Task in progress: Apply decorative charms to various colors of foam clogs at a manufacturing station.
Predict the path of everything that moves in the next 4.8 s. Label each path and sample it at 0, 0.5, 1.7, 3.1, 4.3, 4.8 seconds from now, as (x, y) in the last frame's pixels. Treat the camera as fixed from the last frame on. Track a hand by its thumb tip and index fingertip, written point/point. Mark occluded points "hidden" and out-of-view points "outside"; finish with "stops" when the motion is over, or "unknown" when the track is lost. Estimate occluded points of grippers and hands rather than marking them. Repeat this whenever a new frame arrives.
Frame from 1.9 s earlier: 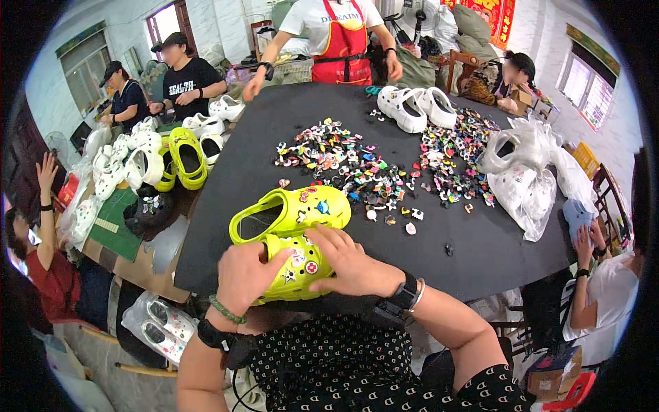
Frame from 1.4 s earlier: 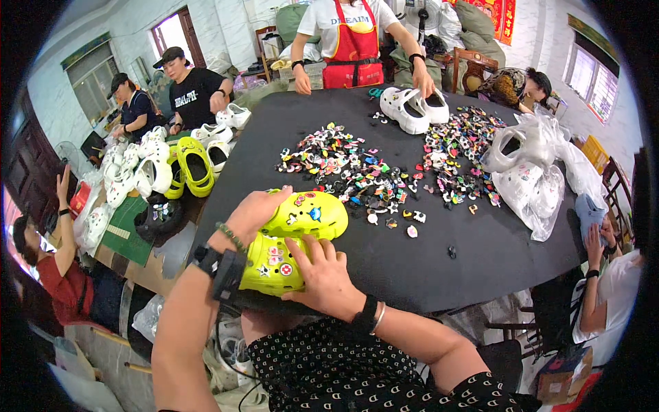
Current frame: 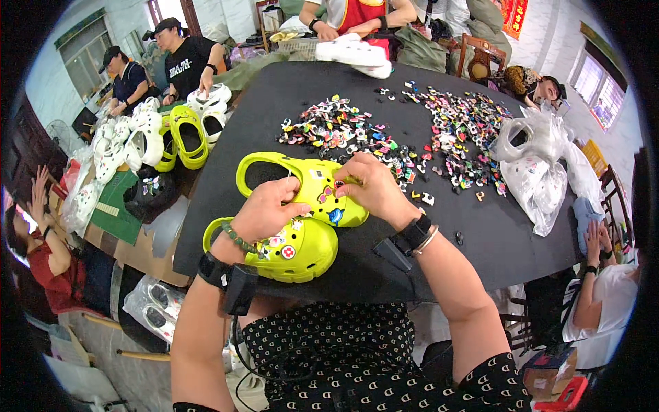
left hand: (303, 210)/(307, 196) (308, 207)/(298, 199) (306, 199)/(296, 193) (304, 195)/(292, 193) (251, 220)/(262, 193) (250, 227)/(262, 197)
right hand: (338, 196)/(341, 180) (337, 178)/(338, 175) (399, 191)/(398, 186) (401, 210)/(404, 202) (358, 264)/(355, 252) (358, 265)/(354, 252)

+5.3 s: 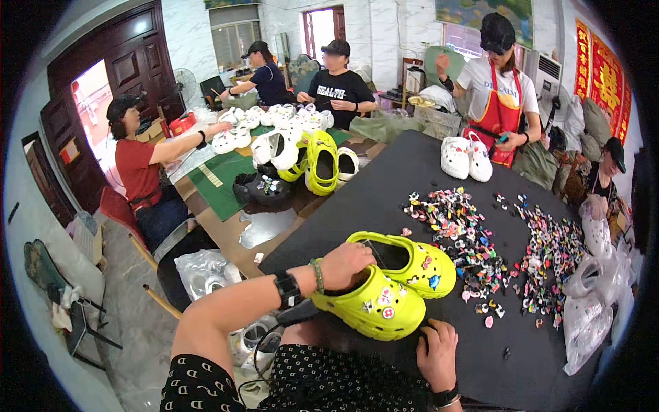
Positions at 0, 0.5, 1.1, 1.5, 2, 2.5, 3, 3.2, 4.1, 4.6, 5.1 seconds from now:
lime green clog with red cross charm: (371, 302) (326, 233) (247, 140) (247, 167) (232, 185) (239, 200) (253, 202) stops
lime green clog with blue charm: (406, 263) (337, 184) (296, 151) (303, 161) (294, 169) (298, 158) (294, 168) stops
left hand: (361, 275)/(371, 267) (305, 212)/(302, 208) (294, 159)/(281, 141) (296, 178)/(278, 158) (294, 204)/(280, 172) (285, 175)/(282, 157) (292, 202)/(284, 187) (247, 226)/(245, 222) (215, 271)/(214, 267) (214, 263)/(204, 264) (213, 279)/(209, 282)
right hand: (424, 342)/(426, 331) (422, 344)/(428, 328) (427, 341)/(430, 330) (428, 342)/(430, 331) (429, 340)/(430, 328) (434, 340)/(435, 332) (432, 336)/(434, 328) (431, 333)/(433, 325) (442, 337)/(443, 330) stops

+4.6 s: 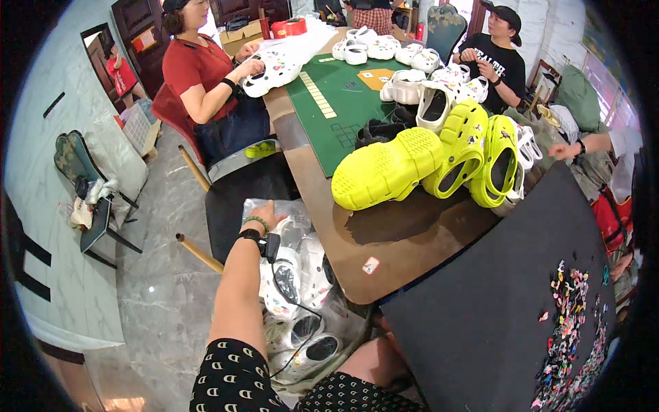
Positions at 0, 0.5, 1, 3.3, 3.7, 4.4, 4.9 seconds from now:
white clogs in clear plastic bags: (291, 260) (288, 275) hidden hidden hidden hidden hidden
left hand: (288, 214)/(273, 208) (280, 241)/(274, 240) (203, 250)/(204, 241) outside/(515, 408) outside/(489, 402) (461, 411)/(472, 402) (441, 409)/(448, 401)

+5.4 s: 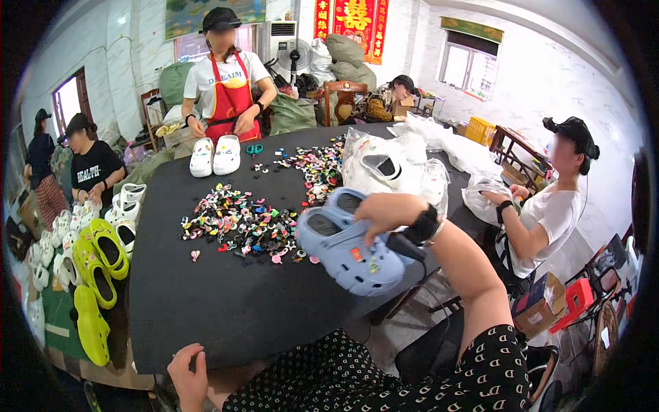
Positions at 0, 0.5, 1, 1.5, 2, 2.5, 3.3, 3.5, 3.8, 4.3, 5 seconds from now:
light blue clog with orange charm: (348, 252) (216, 342) (217, 333) (220, 326) (219, 323) (219, 324) (217, 328) (216, 330) (216, 335) (215, 338) (220, 332)
light blue clog with pink charm: (362, 214) (189, 290) (193, 294) stops
small white and grey charm: hidden hidden hidden hidden hidden hidden (243, 267) (225, 300) (222, 309) (238, 318) (234, 303)
left hand: (201, 355)/(200, 348) (186, 354)/(175, 341) (203, 332)/(206, 332) (217, 312)/(222, 300) (213, 316)/(212, 304) (214, 321)/(211, 307) (220, 322)/(219, 308) (224, 328)/(221, 311) (229, 336)/(224, 315) (244, 346)/(238, 324) (213, 321)/(212, 321)
right hand: (368, 247)/(360, 225) (203, 316)/(207, 314) (258, 288)/(239, 267) (306, 294)/(299, 281) (289, 252)/(290, 246) (297, 254)/(292, 240) (252, 267)/(252, 261) (236, 296)/(230, 292) (231, 307)/(225, 303) (245, 315)/(227, 296) (238, 306)/(234, 296)

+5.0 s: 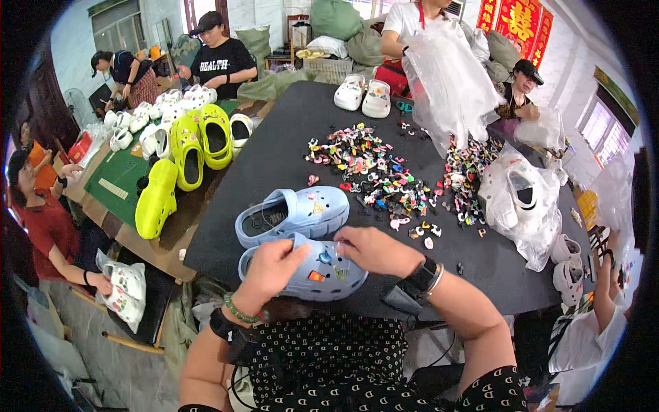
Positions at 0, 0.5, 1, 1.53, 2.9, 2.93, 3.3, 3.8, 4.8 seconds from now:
left hand: (304, 253)/(301, 252) (276, 185)/(283, 200) (292, 195)/(294, 197) (307, 212)/(312, 204) (311, 216)/(317, 203) (311, 216)/(317, 203) (309, 217)/(315, 208) (311, 218)/(318, 205) (274, 261)/(269, 233)
right hand: (338, 251)/(338, 239) (336, 298)/(327, 241) (371, 226)/(377, 214) (385, 207)/(385, 205) (340, 205)/(337, 199) (339, 205)/(336, 199) (339, 210)/(334, 196) (335, 214)/(323, 183) (396, 277)/(398, 264)

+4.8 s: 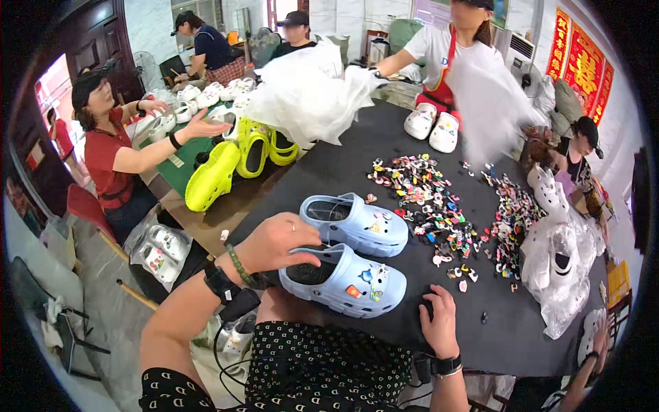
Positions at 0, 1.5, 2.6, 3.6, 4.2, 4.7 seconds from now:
light blue clog with orange charm: (345, 281) (323, 262) (321, 261) (281, 93) (250, 104) (250, 104)
light blue clog with pink charm: (355, 224) (297, 220) (296, 222) (250, 84) (221, 113) (221, 113)
left hand: (314, 266)/(317, 239) (303, 253)/(290, 235) (300, 261)/(284, 246) (268, 89)/(257, 85) (253, 191)/(250, 176) (189, 303)/(189, 304)
right hand: (422, 310)/(427, 299) (424, 311)/(428, 300) (426, 304)/(429, 296) (432, 308)/(433, 300) (431, 302)/(434, 294) (431, 299)/(433, 292)

